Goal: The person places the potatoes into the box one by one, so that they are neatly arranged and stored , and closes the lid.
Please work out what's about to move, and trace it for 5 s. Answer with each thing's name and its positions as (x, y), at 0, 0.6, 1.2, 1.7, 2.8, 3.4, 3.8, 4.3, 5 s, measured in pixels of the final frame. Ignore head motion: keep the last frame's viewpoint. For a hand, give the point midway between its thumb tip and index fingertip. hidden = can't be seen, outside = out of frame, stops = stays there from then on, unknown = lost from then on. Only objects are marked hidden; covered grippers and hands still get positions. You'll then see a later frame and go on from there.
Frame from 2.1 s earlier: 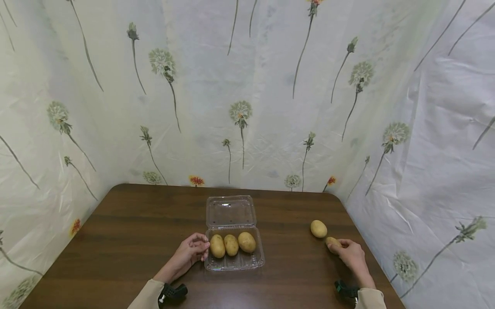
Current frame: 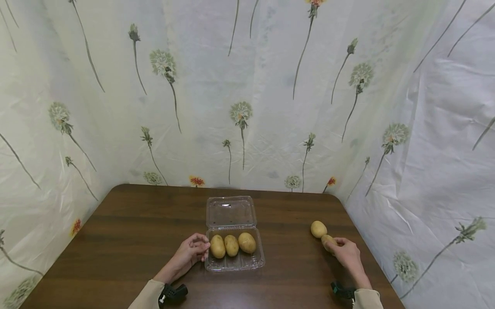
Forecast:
oblong yellow potato: (329, 243) (322, 240) (311, 235) (305, 232) (275, 229) (261, 230) (253, 232) (244, 235) (237, 244)
right hand: (336, 237) (329, 234) (319, 230) (312, 228) (283, 225) (268, 227) (261, 228) (253, 232) (244, 241)

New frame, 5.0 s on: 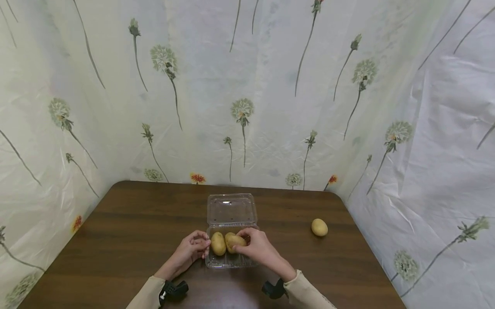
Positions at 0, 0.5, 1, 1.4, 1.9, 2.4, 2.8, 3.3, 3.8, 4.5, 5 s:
oblong yellow potato: (237, 242) (232, 248) (229, 252) (227, 255) (226, 256) stops
right hand: (244, 239) (240, 244) (237, 250) (236, 253) (235, 254) (234, 254) (238, 251) (236, 251) (233, 252) (235, 251) (236, 249)

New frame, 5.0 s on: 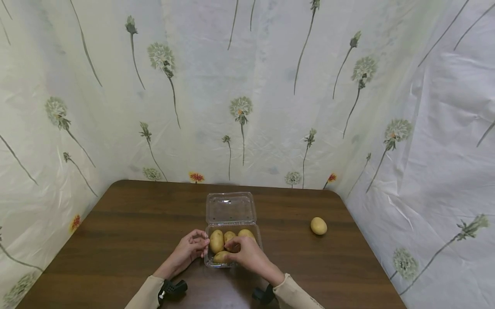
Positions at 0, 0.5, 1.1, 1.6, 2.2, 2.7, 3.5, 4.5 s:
right hand: (235, 248) (236, 246) (244, 238) (254, 231) (270, 227) (288, 221) (313, 215) (327, 214)

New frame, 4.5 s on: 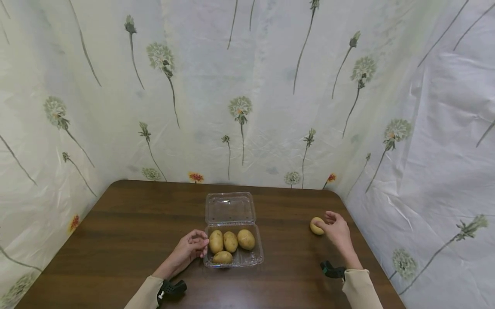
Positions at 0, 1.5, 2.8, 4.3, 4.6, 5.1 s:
rounder yellow potato: (317, 226) (318, 225) (316, 228) (308, 223) (303, 223) (292, 222)
right hand: (327, 214) (327, 222) (325, 224) (317, 220) (311, 219) (301, 219)

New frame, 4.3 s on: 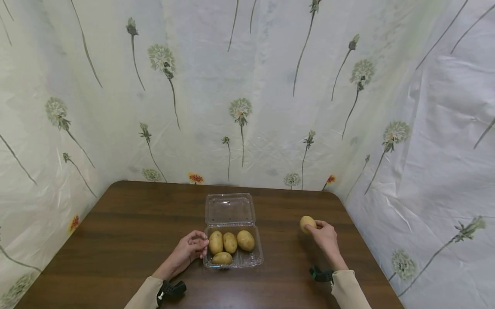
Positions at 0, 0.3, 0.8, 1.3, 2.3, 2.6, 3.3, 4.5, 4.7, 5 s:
rounder yellow potato: (308, 224) (302, 224) (292, 223) (281, 224) (262, 229) (256, 233) (248, 244) (244, 250) stops
right hand: (316, 221) (311, 221) (300, 220) (290, 221) (271, 226) (265, 229) (256, 239) (252, 247) stops

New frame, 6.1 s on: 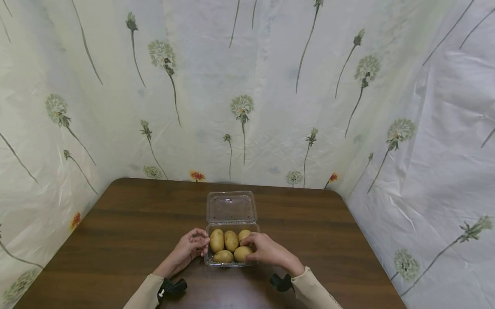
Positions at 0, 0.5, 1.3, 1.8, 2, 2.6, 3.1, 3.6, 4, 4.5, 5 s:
left hand: (219, 235) (219, 235) (219, 235) (219, 235) (219, 235) (219, 235) (217, 231) (207, 217) (208, 210) (209, 209) (215, 204)
right hand: (252, 249) (255, 247) (255, 248) (257, 244) (258, 243) (258, 240) (258, 230) (267, 212) (275, 206) stops

